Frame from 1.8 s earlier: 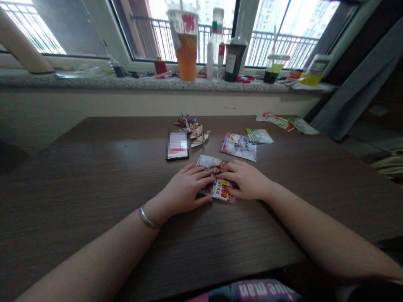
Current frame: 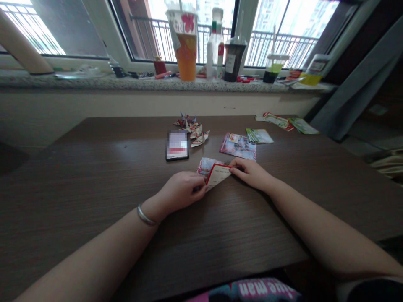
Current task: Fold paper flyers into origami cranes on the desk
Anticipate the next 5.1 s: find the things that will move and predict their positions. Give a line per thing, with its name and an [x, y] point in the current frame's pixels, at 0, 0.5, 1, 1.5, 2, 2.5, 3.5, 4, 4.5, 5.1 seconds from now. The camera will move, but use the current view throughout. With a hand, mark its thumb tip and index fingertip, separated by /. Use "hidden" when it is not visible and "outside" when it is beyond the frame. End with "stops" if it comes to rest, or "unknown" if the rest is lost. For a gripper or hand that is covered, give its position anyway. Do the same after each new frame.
colorful square paper flyer: [214, 174] [212, 187] [217, 194] [215, 191] [213, 188] [212, 187] [203, 192] [206, 182] [206, 177] [204, 178]
left hand: [206, 187]/[202, 193] [203, 185]/[210, 176] [203, 183]/[209, 181] [202, 176]/[204, 175] [205, 181]/[208, 170] [205, 179]/[207, 169] [205, 171]/[202, 164] [206, 173]/[204, 162] [203, 170]/[201, 170] [197, 168]/[197, 164]
right hand: [230, 170]/[230, 172] [233, 177]/[233, 180] [232, 178]/[233, 180] [226, 173]/[227, 176] [225, 172]/[226, 175] [225, 171]/[225, 173] [219, 178]/[219, 180] [219, 180]/[220, 179] [221, 174]/[220, 172] [221, 169]/[224, 167]

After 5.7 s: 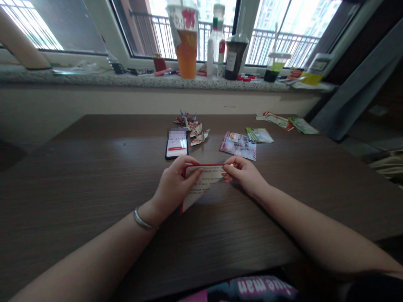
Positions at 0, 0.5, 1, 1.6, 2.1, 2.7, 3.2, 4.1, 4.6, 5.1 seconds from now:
colorful square paper flyer: [201, 182] [202, 180] [201, 180] [200, 180] [202, 185] [200, 181] [200, 182] [203, 186] [204, 193] [203, 196]
left hand: [201, 170]/[197, 167] [199, 168]/[199, 163] [198, 167]/[198, 164] [196, 167]/[198, 165] [201, 171]/[203, 168] [197, 168]/[200, 166] [198, 169]/[199, 165] [200, 172]/[202, 170] [202, 177]/[205, 178] [202, 177]/[204, 178]
right hand: [221, 167]/[225, 167] [222, 166]/[223, 163] [223, 164]/[225, 164] [223, 164]/[224, 166] [219, 171]/[221, 172] [222, 167]/[226, 168] [225, 167]/[226, 169] [227, 167]/[227, 169] [224, 174]/[220, 175] [218, 184]/[209, 186]

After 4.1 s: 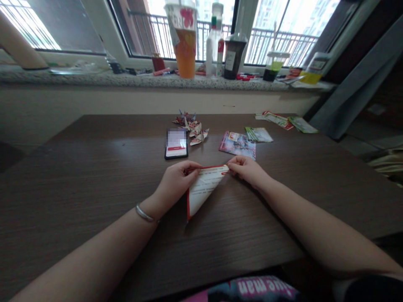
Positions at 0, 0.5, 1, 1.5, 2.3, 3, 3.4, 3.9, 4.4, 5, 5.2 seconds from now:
colorful square paper flyer: [203, 185] [204, 192] [203, 194] [202, 193] [201, 190] [200, 182] [200, 182] [198, 183] [201, 182] stops
left hand: [200, 171]/[202, 169] [202, 177]/[205, 177] [202, 176]/[204, 177] [197, 176]/[200, 176] [197, 174]/[200, 175] [190, 170]/[194, 172] [191, 170]/[193, 172] [188, 171]/[191, 161] [201, 190]/[202, 193] [202, 194]/[205, 197] [201, 194]/[204, 196]
right hand: [226, 166]/[227, 168] [224, 173]/[220, 174] [218, 182]/[209, 185] [217, 182]/[209, 184] [215, 190]/[208, 192] [217, 191]/[208, 192] [217, 192]/[208, 193] [215, 191]/[208, 193] [216, 192]/[208, 194] [217, 191]/[208, 192] [219, 190]/[207, 192]

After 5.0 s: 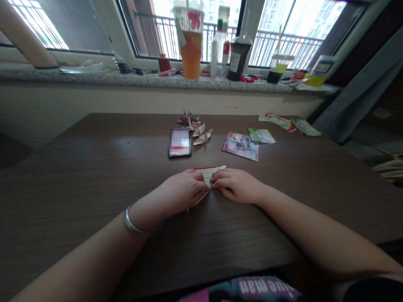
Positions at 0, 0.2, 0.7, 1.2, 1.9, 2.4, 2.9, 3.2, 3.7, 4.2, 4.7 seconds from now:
colorful square paper flyer: [206, 180] [206, 179] [207, 179] [208, 178] [209, 178] [209, 176] [211, 167] [212, 166] [211, 168] stops
left hand: [206, 192]/[209, 195] [205, 192]/[208, 194] [206, 190]/[212, 194] [204, 192]/[206, 194] [207, 193]/[206, 196] [205, 192]/[207, 193] [208, 183]/[218, 179] [207, 182]/[214, 180] [197, 181]/[207, 180] [187, 181]/[194, 185] [175, 179]/[181, 185]
right hand: [221, 189]/[212, 190] [222, 188]/[211, 190] [221, 186]/[214, 189] [229, 174]/[222, 174] [234, 166]/[230, 167] [225, 181]/[218, 181] [222, 180]/[218, 179] [221, 181]/[218, 180] [224, 181]/[219, 180] stops

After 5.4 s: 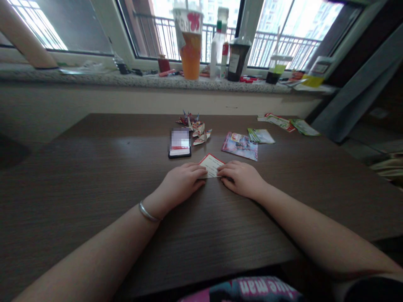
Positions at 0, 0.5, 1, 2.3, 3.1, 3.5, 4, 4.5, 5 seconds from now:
colorful square paper flyer: [210, 168] [211, 169] [212, 170] [208, 166] [211, 169] [213, 166] [218, 166] [207, 183] [217, 184]
left hand: [204, 181]/[207, 175] [201, 177]/[200, 179] [210, 177]/[208, 180] [197, 170]/[193, 175] [204, 176]/[203, 178] [195, 171]/[192, 173] [185, 169]/[184, 170] [196, 175]/[202, 172] [200, 180]/[207, 178]
right hand: [223, 179]/[218, 177] [220, 178]/[217, 177] [220, 178]/[219, 179] [240, 164]/[237, 164] [221, 177]/[220, 178] [230, 171]/[228, 173] [237, 169]/[235, 171] [228, 183]/[226, 185] [227, 176]/[224, 174]

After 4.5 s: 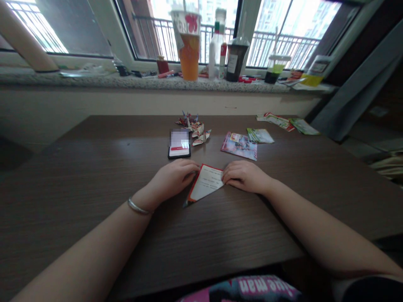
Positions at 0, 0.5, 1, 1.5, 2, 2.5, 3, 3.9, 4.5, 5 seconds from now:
colorful square paper flyer: [205, 182] [216, 184] [214, 177] [212, 174] [210, 171] [211, 171] [213, 168] [213, 168] [210, 169] [209, 167]
left hand: [195, 174]/[200, 172] [199, 180]/[206, 177] [203, 185]/[207, 181] [204, 186]/[209, 178] [202, 184]/[209, 169] [201, 185]/[203, 154] [202, 185]/[207, 172] [205, 197]/[208, 181] [204, 199]/[208, 178] [206, 202]/[214, 176]
right hand: [226, 182]/[224, 185] [226, 176]/[223, 174] [221, 190]/[216, 170] [222, 191]/[218, 172] [224, 183]/[221, 173] [228, 171]/[230, 171] [232, 167]/[233, 167] [229, 169]/[223, 168] [224, 187]/[216, 173] [223, 182]/[216, 177]

